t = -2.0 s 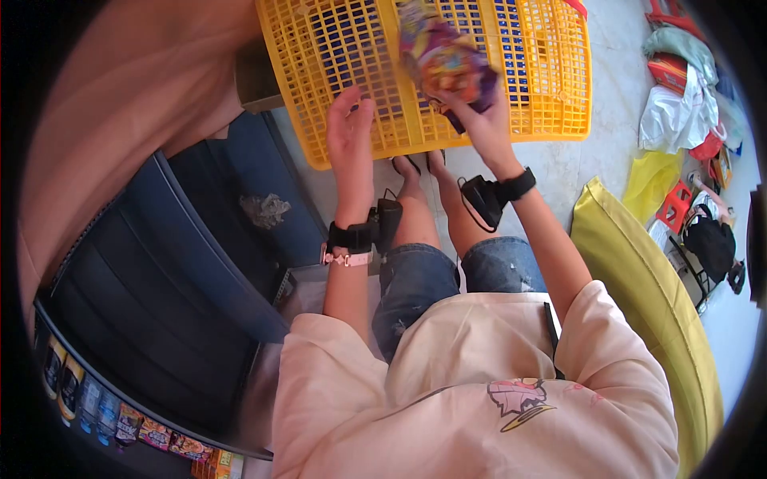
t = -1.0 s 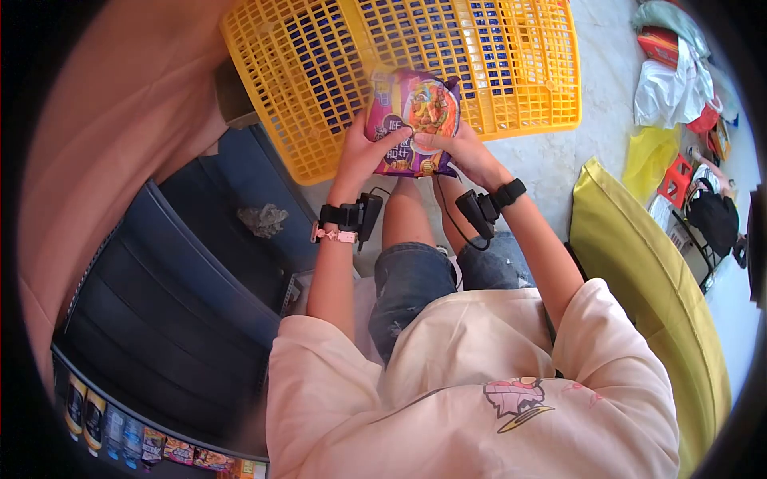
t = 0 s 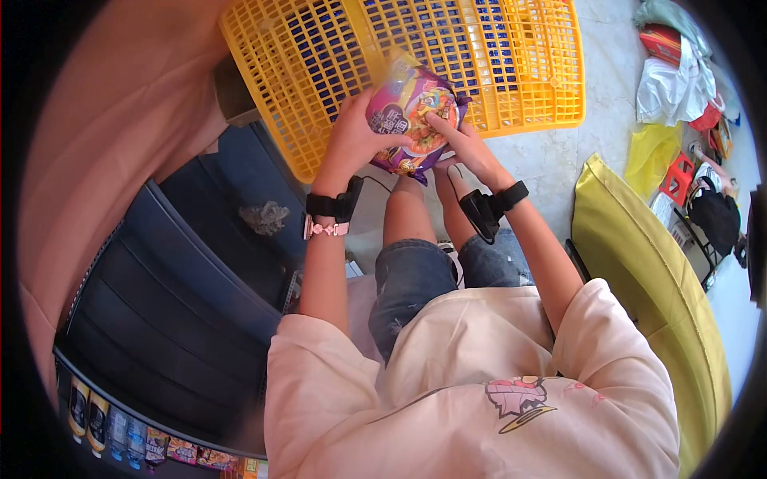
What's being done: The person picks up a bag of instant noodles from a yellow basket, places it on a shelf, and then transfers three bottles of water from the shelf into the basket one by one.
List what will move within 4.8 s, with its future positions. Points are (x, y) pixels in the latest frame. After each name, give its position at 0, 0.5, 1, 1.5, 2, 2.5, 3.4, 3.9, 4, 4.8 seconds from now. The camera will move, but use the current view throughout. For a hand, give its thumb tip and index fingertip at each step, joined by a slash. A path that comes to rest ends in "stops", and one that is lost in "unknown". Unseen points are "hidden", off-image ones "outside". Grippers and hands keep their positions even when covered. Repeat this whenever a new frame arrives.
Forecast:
purple instant noodle bag: (415, 117) (412, 110) (397, 103) (395, 98) (409, 126) (383, 226) (272, 397) (228, 470) (209, 469) (185, 449)
left hand: (407, 137)/(377, 85) (402, 124)/(386, 73) (410, 92)/(385, 61) (402, 96)/(382, 66) (386, 130)/(355, 118) (368, 254)/(307, 228) (277, 418)/(263, 410) outside outside (210, 473)/(203, 466)
right hand: (432, 113)/(425, 122) (434, 127)/(449, 141) (407, 83)/(397, 55) (411, 83)/(408, 51) (410, 118)/(440, 89) (386, 240)/(396, 172) (276, 419)/(246, 402) outside outside/(191, 477) (198, 449)/(190, 461)

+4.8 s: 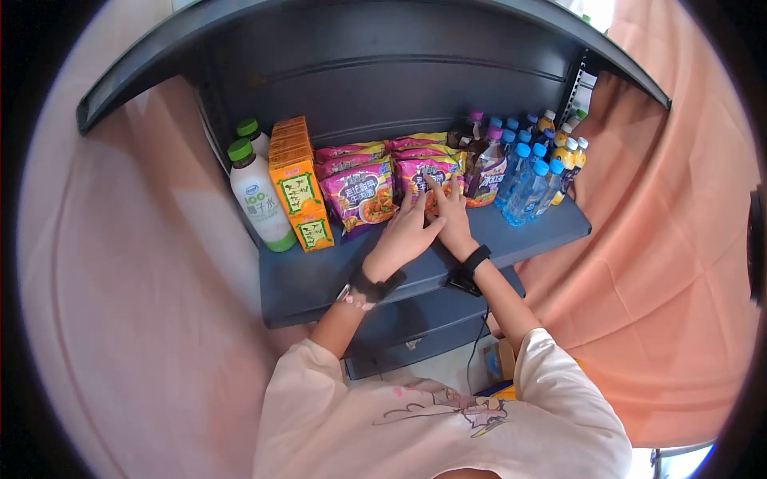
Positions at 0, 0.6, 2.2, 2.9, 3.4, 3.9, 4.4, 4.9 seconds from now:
left hand: (440, 222)/(418, 193) (454, 458)/outside unknown
right hand: (429, 212)/(429, 177) (530, 265)/(556, 209) unknown

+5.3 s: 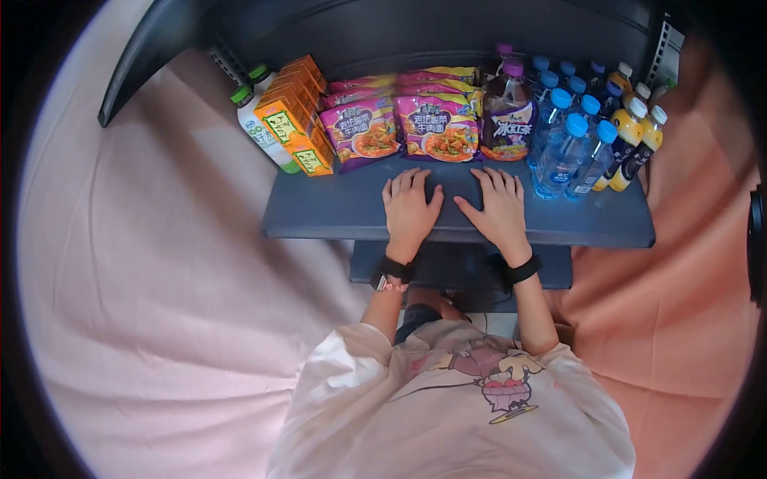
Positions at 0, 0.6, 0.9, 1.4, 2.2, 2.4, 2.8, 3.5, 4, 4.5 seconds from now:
right hand: (460, 199)/(479, 170) (459, 198)/(487, 162) (461, 195)/(492, 156) (463, 198)/(482, 167) (515, 138)/(530, 102) (519, 135)/(527, 101) (517, 120)/(522, 98) (520, 118)/(519, 96) (496, 163)/(522, 123) (504, 145)/(527, 109)

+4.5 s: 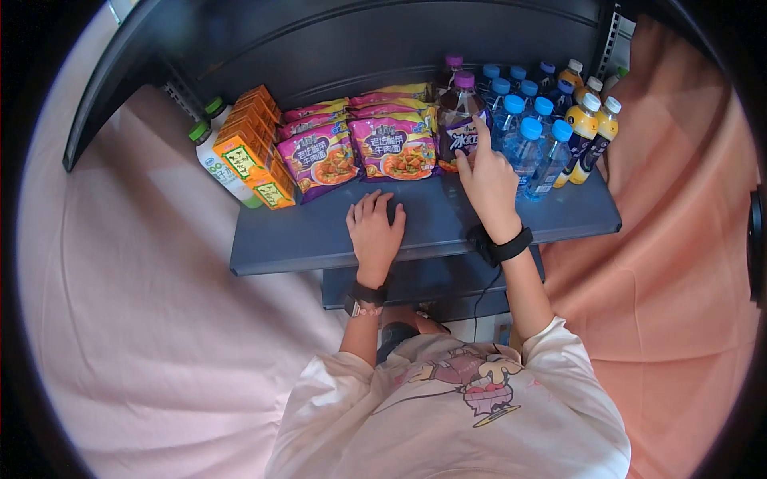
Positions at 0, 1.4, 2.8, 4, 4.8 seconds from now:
blue-capped water bottle: (549, 162) (544, 162) (508, 213) (503, 217) (505, 219)
blue-capped water bottle: (521, 157) (563, 175) (468, 190) stops
left hand: (397, 207)/(388, 194) (527, 201)/(505, 157) (463, 207)/(455, 173) stops
right hand: (463, 158)/(482, 119) (545, 199)/(562, 172) (484, 232)/(519, 200) (483, 235)/(511, 210) (484, 235)/(515, 210)

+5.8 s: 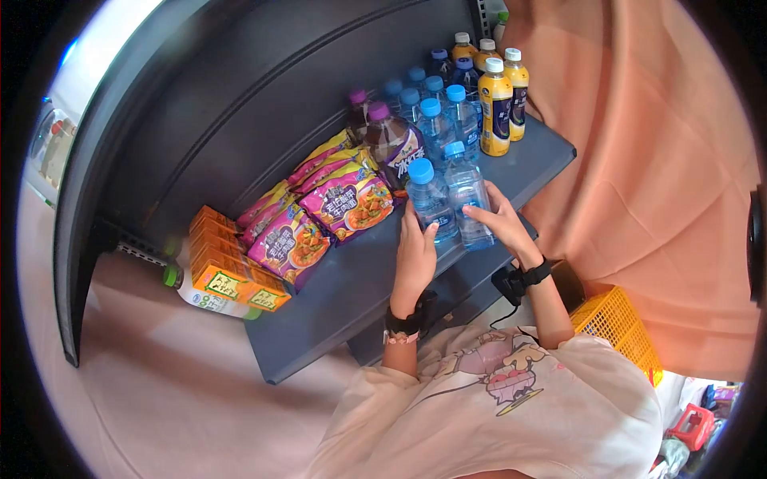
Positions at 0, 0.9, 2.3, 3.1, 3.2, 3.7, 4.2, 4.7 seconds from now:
blue-capped water bottle: (467, 196) (466, 183) (546, 278) (611, 315) (600, 329) (578, 359) (587, 352) (587, 351)
blue-capped water bottle: (431, 204) (431, 197) (461, 187) stops
left hand: (433, 222)/(410, 198) (432, 219)/(411, 193) (525, 299)/(524, 281) (605, 326)/(603, 317) (595, 337)/(593, 330) (573, 358)/(571, 355) (586, 350)/(584, 346) (584, 350)/(583, 344)
right hand: (467, 207)/(470, 181) (467, 208)/(478, 172) (540, 303)/(560, 285) (614, 331)/(623, 326) (601, 343)/(609, 339) (579, 362)/(584, 366) (585, 358)/(590, 359) (584, 357)/(591, 356)

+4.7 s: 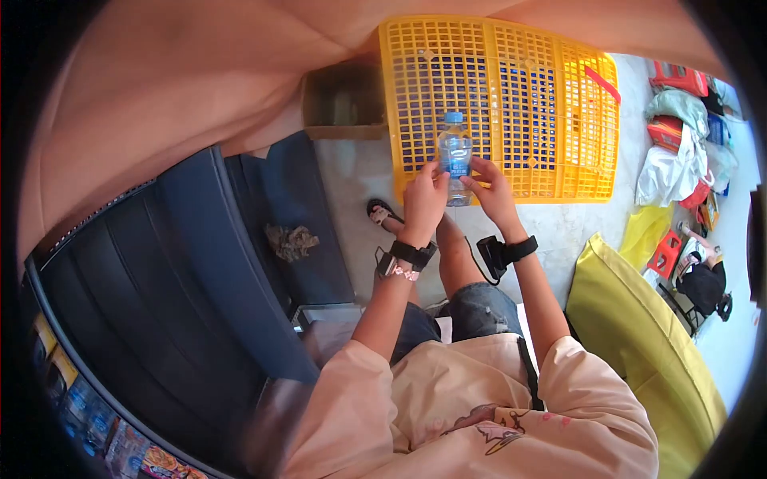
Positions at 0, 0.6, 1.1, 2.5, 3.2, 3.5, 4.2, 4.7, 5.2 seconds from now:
blue-capped water bottle: (126, 451) (126, 451) (126, 451) (447, 237) (485, 161) (483, 155) (484, 155) (486, 155) (481, 150)
left hand: (446, 174)/(436, 164) (381, 202)/(380, 187) (159, 427)/(133, 408) (435, 278)/(418, 242) (453, 165)/(432, 144) (459, 170)/(446, 153) (461, 170)/(447, 150) (462, 172)/(441, 151) (389, 199)/(369, 181)
right hand: (460, 178)/(470, 158) (415, 194)/(415, 165) (160, 375)/(137, 357) (448, 272)/(461, 230) (490, 176)/(495, 164) (488, 170)/(489, 165) (488, 170)/(492, 153) (490, 169)/(495, 154) (467, 168)/(481, 141)

